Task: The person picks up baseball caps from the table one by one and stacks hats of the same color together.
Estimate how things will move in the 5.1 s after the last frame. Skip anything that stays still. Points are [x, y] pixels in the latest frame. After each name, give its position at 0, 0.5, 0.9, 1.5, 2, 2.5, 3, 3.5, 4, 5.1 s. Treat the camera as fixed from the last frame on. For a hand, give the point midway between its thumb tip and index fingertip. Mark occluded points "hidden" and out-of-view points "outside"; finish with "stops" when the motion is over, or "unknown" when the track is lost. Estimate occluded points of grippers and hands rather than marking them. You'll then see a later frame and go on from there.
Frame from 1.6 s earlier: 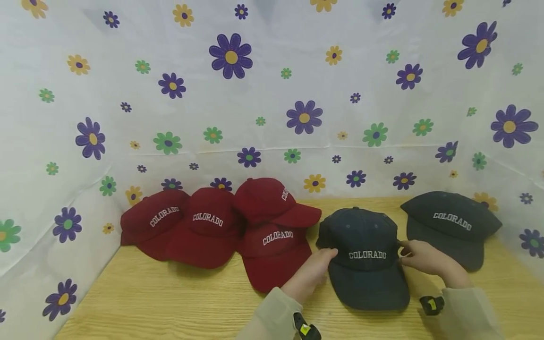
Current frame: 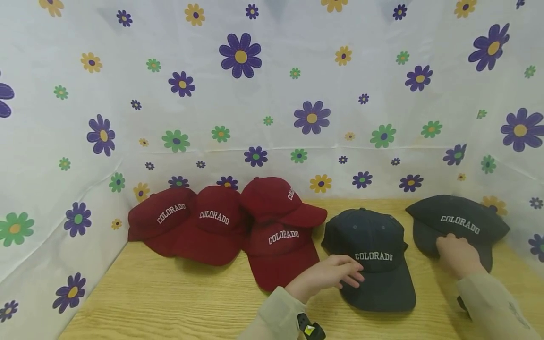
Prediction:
navy Colorado baseball cap: [456, 228] [453, 230] [453, 228] [451, 213] [433, 190] [391, 192] [357, 208] [349, 204] [342, 200] [384, 251]
left hand: [347, 262] [347, 263] [346, 262] [348, 261] [341, 246] [323, 224] [326, 220] [311, 224] [302, 202] [321, 223]
right hand: [422, 247] [418, 246] [419, 237] [452, 221] [459, 202] [441, 209] [396, 230] [365, 240] [363, 248] [438, 226]

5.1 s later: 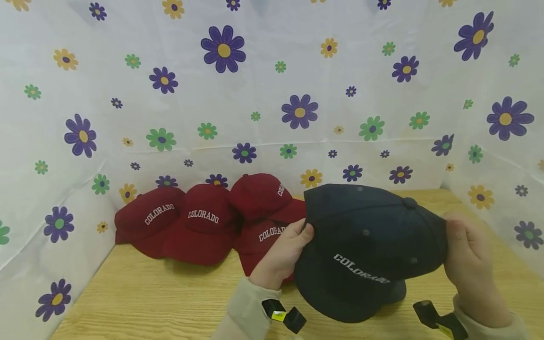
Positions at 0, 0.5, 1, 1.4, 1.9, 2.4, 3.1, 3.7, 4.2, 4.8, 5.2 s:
navy Colorado baseball cap: [367, 248] [353, 233] [359, 221] [359, 216] [359, 220] [358, 236] [355, 244] [356, 248] [359, 247] [360, 248] [366, 240]
left hand: [308, 220] [304, 211] [314, 216] [317, 214] [304, 226] [302, 228] [305, 231] [309, 232] [318, 230] [316, 231] [318, 225]
right hand: [423, 220] [369, 242] [359, 245] [370, 229] [370, 234] [369, 259] [365, 272] [363, 279] [374, 248] [372, 244] [376, 237]

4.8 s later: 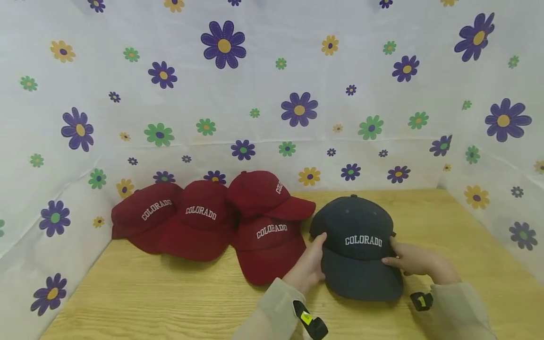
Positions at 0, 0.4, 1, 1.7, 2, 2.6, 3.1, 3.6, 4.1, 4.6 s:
navy Colorado baseball cap: [357, 246] [363, 239] [370, 224] [369, 222] [367, 217] stops
left hand: [313, 229] [316, 223] [324, 212] [322, 226] [295, 236] [264, 243] [265, 243] [271, 232] [279, 213] [274, 199]
right hand: [369, 243] [373, 236] [377, 226] [379, 226] [356, 222] [330, 232] stops

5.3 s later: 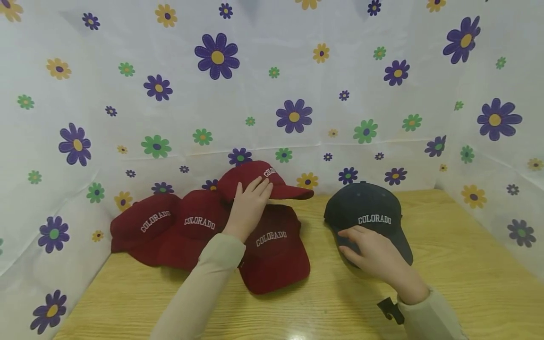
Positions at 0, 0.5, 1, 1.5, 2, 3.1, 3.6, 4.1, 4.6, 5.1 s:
red Colorado baseball cap: [258, 182] [259, 172] [282, 196] [294, 249] [285, 249] [289, 268] [287, 276] [287, 276] [285, 276] [293, 278]
left hand: [259, 189] [252, 183] [247, 203] [261, 246] [260, 255] [259, 286] [259, 275] [241, 233] [245, 238] [251, 231]
right hand: [327, 238] [328, 236] [338, 228] [341, 227] [339, 228] [334, 233] [331, 234] [315, 228] [304, 227] [305, 219]

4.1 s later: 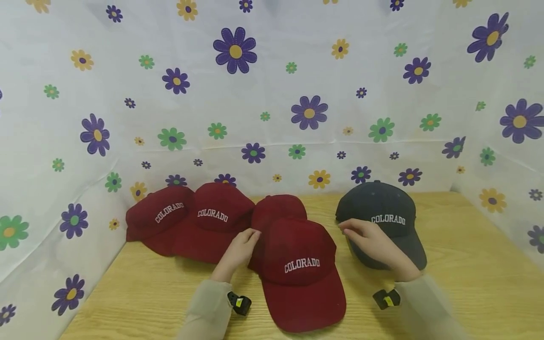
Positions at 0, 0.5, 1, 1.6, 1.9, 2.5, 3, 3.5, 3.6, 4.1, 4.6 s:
red Colorado baseball cap: [299, 272] [298, 272] [307, 274] [311, 278] [312, 280] [307, 285] [313, 292] [321, 296] stops
red Colorado baseball cap: [278, 209] [278, 209] [278, 209] [278, 209] [278, 209] [278, 209] [278, 209] [278, 209] [278, 209] [280, 228] [289, 221]
left hand: [253, 228] [257, 233] [263, 227] [267, 229] [267, 232] [253, 237] [265, 252] [273, 255] [273, 255] [279, 244] [261, 215]
right hand: [328, 226] [316, 225] [318, 217] [324, 223] [324, 225] [322, 234] [325, 239] [327, 242] [327, 243] [330, 244] [328, 236]

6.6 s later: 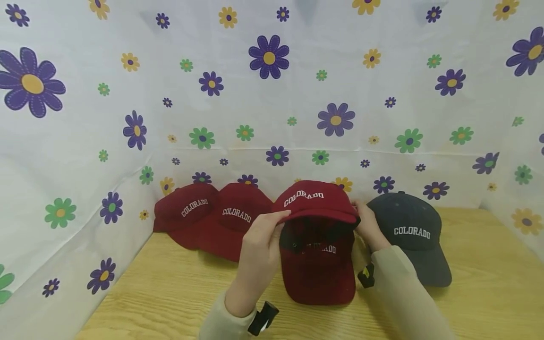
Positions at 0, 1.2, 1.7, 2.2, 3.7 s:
red Colorado baseball cap: [318, 270] [329, 284] [329, 284] [329, 284] hidden
red Colorado baseball cap: [315, 208] [320, 231] [320, 240] [318, 250] [322, 271]
left hand: [279, 215] [306, 244] [305, 258] [299, 276] [280, 265]
right hand: [334, 204] [333, 246] [334, 256] [335, 266] [346, 275]

